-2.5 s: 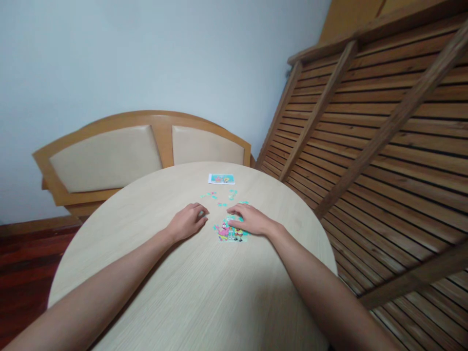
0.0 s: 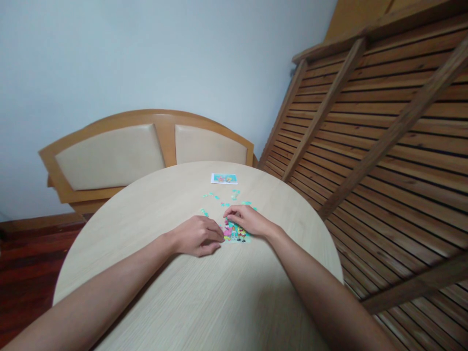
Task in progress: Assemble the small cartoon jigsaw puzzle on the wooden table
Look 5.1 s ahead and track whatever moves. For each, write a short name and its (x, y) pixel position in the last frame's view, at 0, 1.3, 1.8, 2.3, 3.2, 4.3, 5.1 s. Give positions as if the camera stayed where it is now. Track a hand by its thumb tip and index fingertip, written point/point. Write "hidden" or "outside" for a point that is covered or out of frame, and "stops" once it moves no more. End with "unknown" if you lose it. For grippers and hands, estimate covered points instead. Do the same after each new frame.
turquoise edge puzzle piece: (205, 214) (205, 214) (205, 214) (205, 214) (205, 214) (207, 214) (215, 233)
left hand: (218, 247)/(227, 247) (217, 249)/(224, 250) (217, 248)/(224, 248) (218, 248)/(224, 248) (217, 248)/(225, 248) (212, 217)/(213, 214) (215, 234)/(219, 232)
right hand: (227, 218)/(223, 219) (224, 223)/(222, 224) (224, 224)/(221, 225) (223, 227)/(224, 224) (225, 224)/(223, 225) (225, 222)/(217, 213) (228, 231)/(226, 223)

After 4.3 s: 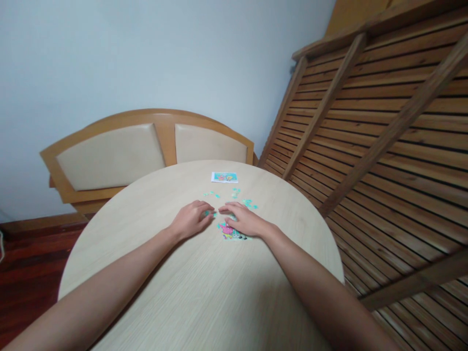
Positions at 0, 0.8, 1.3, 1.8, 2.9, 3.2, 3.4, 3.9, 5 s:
turquoise edge puzzle piece: (208, 213) (216, 230) (217, 231) (220, 218) (222, 224) (223, 226) (222, 227) hidden hidden
left hand: (213, 216)/(214, 212) (216, 232)/(220, 230) (218, 236)/(222, 230) (221, 221)/(221, 213) (224, 224)/(223, 218) (223, 224)/(225, 221) (222, 224)/(225, 221) (226, 231)/(228, 231) (219, 226)/(222, 224)
right hand: (226, 220)/(218, 211) (230, 228)/(227, 221) (229, 230)/(226, 222) (227, 238)/(223, 218) (226, 238)/(224, 222) (226, 238)/(225, 223) (227, 233)/(226, 220) (259, 204)/(256, 204) (257, 208)/(249, 202)

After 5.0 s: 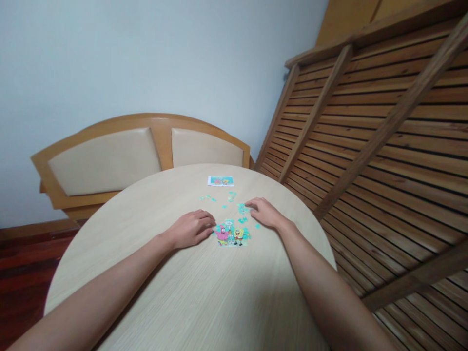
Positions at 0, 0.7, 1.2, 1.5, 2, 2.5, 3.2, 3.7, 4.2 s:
partly assembled cartoon jigsaw puzzle: (232, 234) (232, 234) (225, 225) stops
pale corner puzzle piece: (231, 200) (229, 199) (227, 198) (232, 201) (223, 220) (220, 219) (223, 220) (227, 213) (218, 221)
left hand: (214, 230)/(217, 228) (216, 248)/(226, 236) (213, 234)/(217, 230) (213, 230)/(213, 228) (224, 222)/(227, 224) (223, 219)/(223, 224) (224, 222)/(224, 223) (215, 230)/(221, 230) (220, 225)/(220, 225)
right hand: (252, 212)/(245, 206) (229, 204)/(227, 198) (230, 199)/(226, 199) (236, 203)/(230, 203) (228, 222)/(225, 222) (226, 224)/(222, 222) (226, 221)/(225, 219) (230, 216)/(226, 215) (224, 221)/(219, 220)

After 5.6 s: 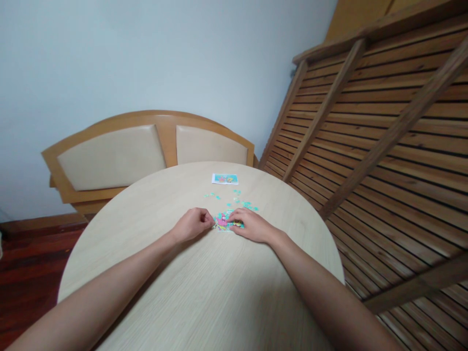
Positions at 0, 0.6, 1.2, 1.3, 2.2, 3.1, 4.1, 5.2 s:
pale corner puzzle piece: (214, 222) (215, 222) (217, 226) (217, 227) (218, 229) (221, 232) (220, 241) (220, 241)
left hand: (214, 223)/(212, 225) (212, 224)/(216, 223) (217, 227)/(219, 222) (217, 227)/(219, 221) (219, 228)/(220, 226) (221, 232)/(223, 230) (207, 217)/(208, 217) (209, 218)/(209, 218)
right hand: (230, 228)/(224, 223) (230, 228)/(224, 223) (230, 228)/(224, 223) (231, 228)/(225, 223) (232, 230)/(225, 225) (233, 233)/(228, 229) (252, 208)/(251, 204) (262, 204)/(259, 200)

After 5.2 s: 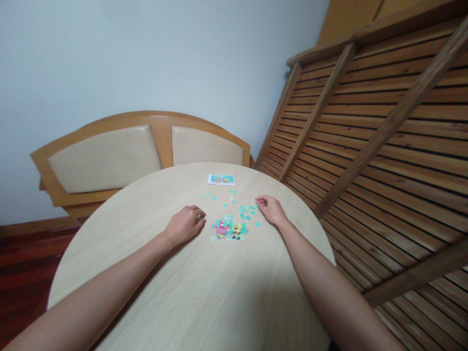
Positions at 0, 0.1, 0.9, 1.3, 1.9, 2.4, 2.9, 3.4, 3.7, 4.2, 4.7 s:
partly assembled cartoon jigsaw puzzle: (230, 229) (230, 229) (235, 237) (232, 238) (232, 238) (232, 238) (232, 238) (234, 237) stops
turquoise puzzle piece: (242, 206) (242, 206) (237, 207) (221, 221) (218, 225) (219, 224) (221, 227) (222, 227) (219, 225) stops
left hand: (205, 219)/(205, 218) (205, 219)/(205, 218) (219, 244)/(229, 244) (209, 230)/(212, 230) (211, 244)/(219, 239) (210, 245)/(219, 240) (211, 239)/(220, 235) (210, 238)/(223, 231) (214, 234)/(220, 230) (215, 241)/(223, 234) (202, 219)/(207, 215)
right hand: (258, 203)/(254, 200) (254, 204)/(251, 202) (239, 210)/(235, 208) (221, 222)/(221, 221) (220, 224)/(216, 222) (220, 224)/(217, 222) (235, 215)/(231, 214) (259, 212)/(258, 212) (258, 222)/(257, 222) (257, 216)/(257, 218) (258, 222)/(255, 219)

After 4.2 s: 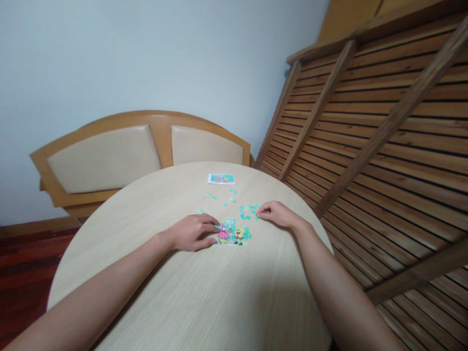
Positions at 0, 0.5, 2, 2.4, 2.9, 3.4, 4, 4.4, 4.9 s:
turquoise puzzle piece: (258, 220) (258, 220) (255, 220) (247, 217) (237, 221) (237, 221) (237, 222) (249, 207) (253, 207)
left hand: (215, 242)/(223, 234) (201, 219)/(207, 215) (221, 253)/(230, 243) stops
right hand: (257, 216)/(257, 217) (258, 221)/(255, 219) (257, 226)/(254, 220) (246, 221)/(243, 220) (238, 223)/(236, 223) (239, 223)/(235, 224) (238, 225)/(235, 226) (250, 207)/(247, 207) (258, 205)/(254, 204)

